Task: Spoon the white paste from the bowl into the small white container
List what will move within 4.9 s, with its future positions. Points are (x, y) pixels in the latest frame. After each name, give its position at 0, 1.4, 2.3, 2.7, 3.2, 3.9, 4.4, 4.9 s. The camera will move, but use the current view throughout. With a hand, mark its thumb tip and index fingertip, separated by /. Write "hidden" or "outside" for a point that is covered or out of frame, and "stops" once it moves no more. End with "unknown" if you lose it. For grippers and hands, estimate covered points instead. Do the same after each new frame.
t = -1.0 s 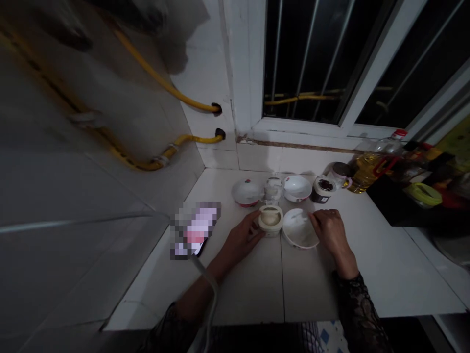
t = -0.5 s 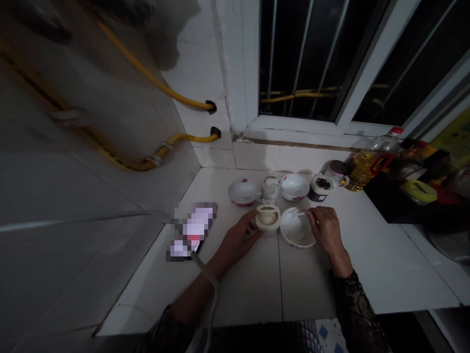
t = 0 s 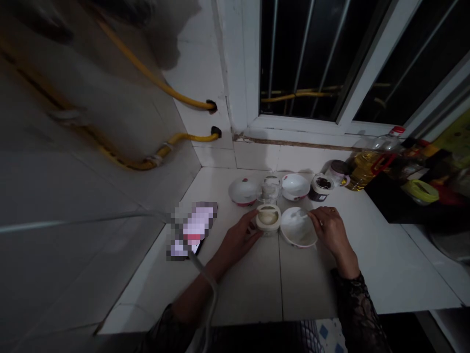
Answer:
small white plastic spoon: (303, 216) (306, 226) (306, 223) (306, 220) (279, 214) (298, 225) (298, 228) (301, 225)
right hand: (308, 215)/(307, 219) (315, 214)/(317, 225) (317, 213)/(319, 224) (316, 209)/(317, 221) (292, 209)/(289, 215) (302, 213)/(303, 221) (303, 216)/(307, 228) (311, 212)/(313, 225)

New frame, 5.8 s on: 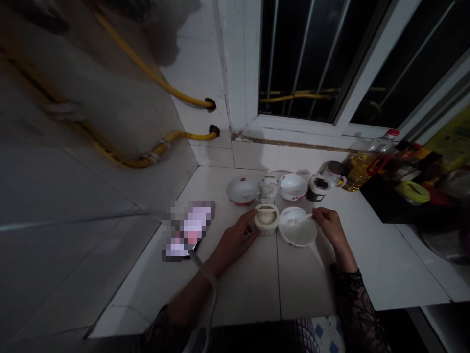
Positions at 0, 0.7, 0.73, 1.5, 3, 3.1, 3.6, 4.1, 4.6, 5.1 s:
small white plastic spoon: (302, 218) (282, 212) (284, 211) (301, 215) (304, 230) (307, 227) (297, 230) (300, 224) (299, 209) (277, 213)
right hand: (312, 208)/(313, 220) (297, 211)/(292, 215) (300, 210)/(294, 214) (307, 211)/(306, 217) (311, 217)/(315, 227) (314, 215)/(318, 225) (304, 217)/(306, 230) (310, 213)/(311, 225) (311, 200)/(309, 213) (288, 212)/(286, 215)

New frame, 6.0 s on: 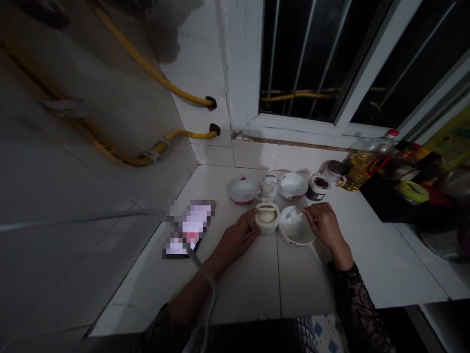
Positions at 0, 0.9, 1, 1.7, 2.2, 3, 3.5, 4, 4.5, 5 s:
small white plastic spoon: (298, 215) (295, 227) (294, 227) (301, 218) (284, 207) (276, 217) (275, 218) (273, 218) (277, 216) (279, 216)
right hand: (302, 211)/(302, 218) (301, 215)/(304, 229) (302, 215)/(305, 229) (311, 209)/(313, 220) (299, 203)/(295, 212) (286, 214)/(283, 217) (283, 215)/(282, 217) (281, 219)/(279, 220) (289, 216)/(287, 219) (294, 217)/(289, 221)

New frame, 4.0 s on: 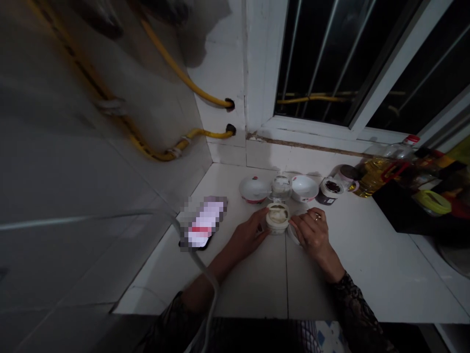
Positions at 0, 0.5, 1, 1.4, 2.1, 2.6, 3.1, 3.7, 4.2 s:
small white plastic spoon: (284, 219) (288, 217) (291, 217) (298, 214) (310, 218) (305, 230) (305, 230) (305, 224) (302, 209)
right hand: (292, 220)/(290, 221) (300, 218)/(298, 221) (305, 219)/(300, 222) (316, 215)/(311, 221) (315, 216)/(314, 221) (312, 220)/(314, 230) (311, 219)/(315, 232) (318, 214)/(318, 227) (318, 207)/(314, 217)

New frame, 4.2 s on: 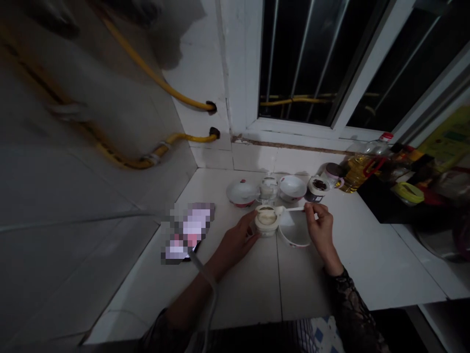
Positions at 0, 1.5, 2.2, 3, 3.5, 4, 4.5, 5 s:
small white plastic spoon: (291, 209) (298, 215) (311, 226) (315, 245) (313, 247) (315, 240) (314, 234) (294, 213)
white bowl with red pattern and paste: (297, 227) (298, 227) (310, 239) (315, 242) (311, 241) (308, 239) (307, 239) (303, 237)
left hand: (256, 234)/(257, 214) (297, 246)/(286, 229) (302, 250)/(292, 229) (306, 259)/(292, 223) (304, 257)/(290, 226) (303, 249)/(288, 230) (300, 247)/(287, 231) (299, 245)/(287, 230)
right hand: (306, 205)/(303, 216) (306, 207)/(303, 216) (329, 223)/(319, 220) (328, 240)/(326, 247) (326, 239)/(325, 252) (332, 235)/(326, 248) (330, 229)/(325, 242) (310, 210)/(304, 220)

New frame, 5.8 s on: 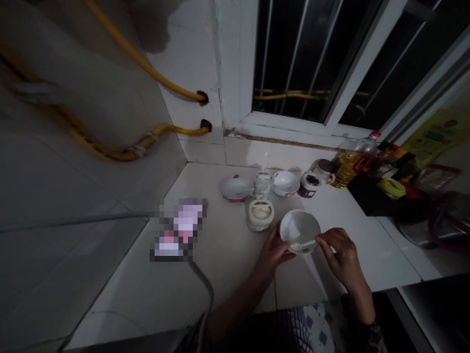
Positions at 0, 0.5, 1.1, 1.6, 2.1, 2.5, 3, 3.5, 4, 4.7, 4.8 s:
small white plastic spoon: (306, 243) (296, 232) (307, 230) (301, 236) (305, 231) (306, 221) (271, 213) (309, 226) (307, 232) (306, 240) (301, 243)
right hand: (317, 238)/(314, 242) (308, 227)/(305, 232) (319, 230)/(317, 236) (313, 232)/(306, 242) (321, 228)/(314, 240) (322, 217)/(315, 229) (282, 212)/(280, 217) (324, 225)/(320, 228) (317, 232)/(314, 235) (317, 236)/(314, 241) (313, 240)/(310, 244)

